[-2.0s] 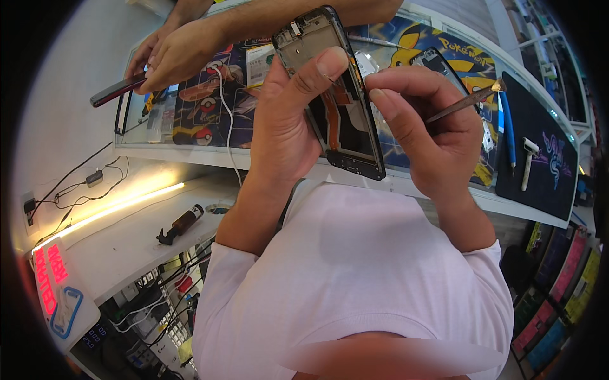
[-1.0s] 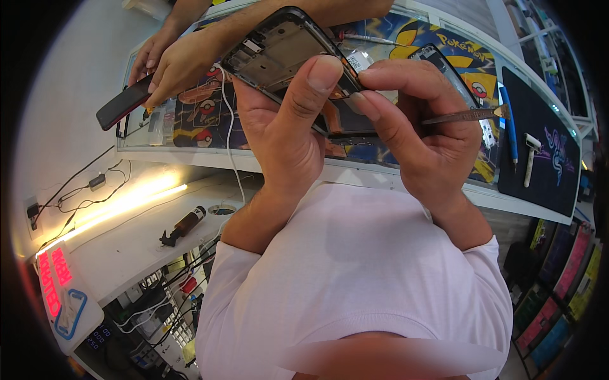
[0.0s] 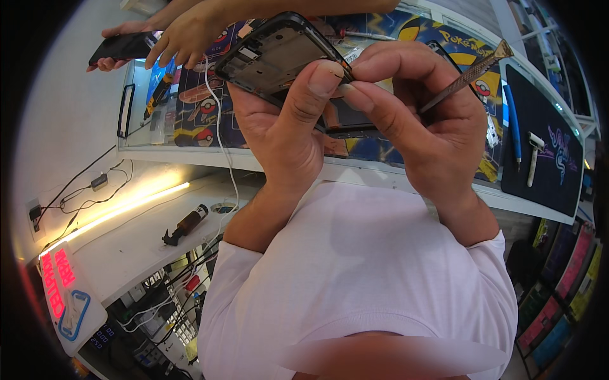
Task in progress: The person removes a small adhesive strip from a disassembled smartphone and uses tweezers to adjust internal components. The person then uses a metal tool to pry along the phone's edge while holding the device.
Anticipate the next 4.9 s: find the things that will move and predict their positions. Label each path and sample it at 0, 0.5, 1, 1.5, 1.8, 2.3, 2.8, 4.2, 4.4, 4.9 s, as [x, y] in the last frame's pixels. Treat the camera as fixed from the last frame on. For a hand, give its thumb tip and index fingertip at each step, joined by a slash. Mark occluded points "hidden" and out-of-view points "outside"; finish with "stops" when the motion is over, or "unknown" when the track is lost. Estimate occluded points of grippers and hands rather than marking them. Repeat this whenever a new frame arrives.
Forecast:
disassembled black smartphone frame: [295, 76] [291, 82] [289, 81] [295, 82] [312, 92] [313, 102] [310, 104] [310, 100] stops
metal tweezers: [461, 83] [466, 102] [452, 89] [456, 82] [459, 55] [427, 35] [417, 41] [418, 34] [418, 31] [426, 23]
left hand: [315, 76]/[279, 38] [310, 84]/[277, 55] [301, 79]/[272, 46] [292, 74]/[282, 46] [284, 69]/[313, 65] [306, 83]/[304, 54] [292, 77]/[310, 58] [280, 65]/[302, 55] [276, 67]/[303, 49] [273, 69]/[305, 48]
right hand: [361, 102]/[362, 72] [363, 105]/[363, 80] [352, 100]/[352, 75] [357, 103]/[353, 71] [371, 73]/[352, 57] [351, 78]/[346, 73] [350, 88]/[343, 80] [349, 77]/[345, 77] [351, 68]/[341, 68] [351, 60]/[340, 56]

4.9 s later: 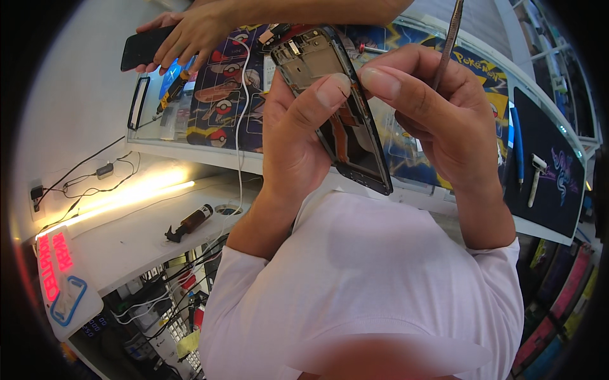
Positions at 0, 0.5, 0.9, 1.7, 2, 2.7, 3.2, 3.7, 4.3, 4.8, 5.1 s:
disassembled black smartphone frame: [335, 109] [332, 104] [331, 99] [340, 104] [342, 105] [338, 121] [330, 123] [329, 123] [332, 121] [337, 123] [339, 124]
metal tweezers: [447, 49] [473, 62] [484, 68] [476, 58] [474, 57] [449, 67] [441, 75] [427, 71] [427, 65] [449, 58] [456, 53]
left hand: [300, 78]/[330, 61] [344, 79]/[322, 54] [353, 81]/[327, 45] [336, 82]/[321, 54] [345, 81]/[334, 56] [318, 68]/[341, 54] [319, 83]/[326, 57] [324, 87]/[320, 54] [316, 88]/[324, 54] [304, 76]/[331, 51] [298, 79]/[329, 54]
right hand: [377, 78]/[366, 73] [386, 91]/[376, 76] [397, 89]/[388, 72] [404, 73]/[388, 62] [413, 65]/[387, 66] [401, 75]/[366, 85] [369, 102]/[355, 93] [360, 112]/[361, 107] [366, 95]/[364, 90] [388, 81]/[375, 77] [396, 78]/[381, 75]

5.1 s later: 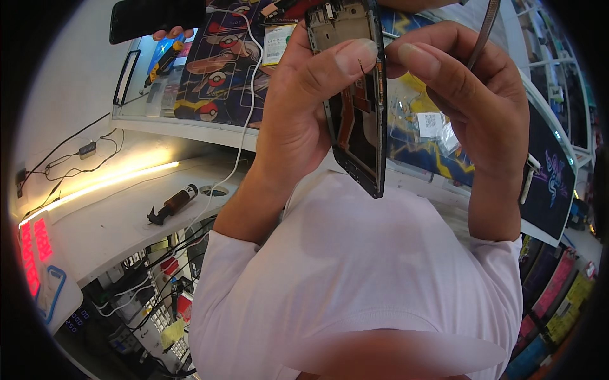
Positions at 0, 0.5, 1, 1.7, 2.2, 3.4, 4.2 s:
disassembled black smartphone frame: [354, 95] [350, 96] [321, 101] [305, 93] [314, 100] [313, 98] [313, 58]
metal tweezers: [481, 41] [467, 50] [468, 81] [423, 96] [423, 110] [415, 68] [448, 87]
left hand: [317, 40]/[347, 24] [358, 63]/[339, 28] [311, 56]/[319, 40] [273, 47]/[300, 47] [278, 70]/[313, 61] [278, 59]/[296, 53] [335, 54]/[288, 35]
right hand: [421, 54]/[401, 51] [414, 66]/[406, 67] [433, 90]/[423, 90] [402, 102]/[396, 86] [407, 114]/[405, 99] [421, 85]/[417, 66] [447, 94]/[442, 74]

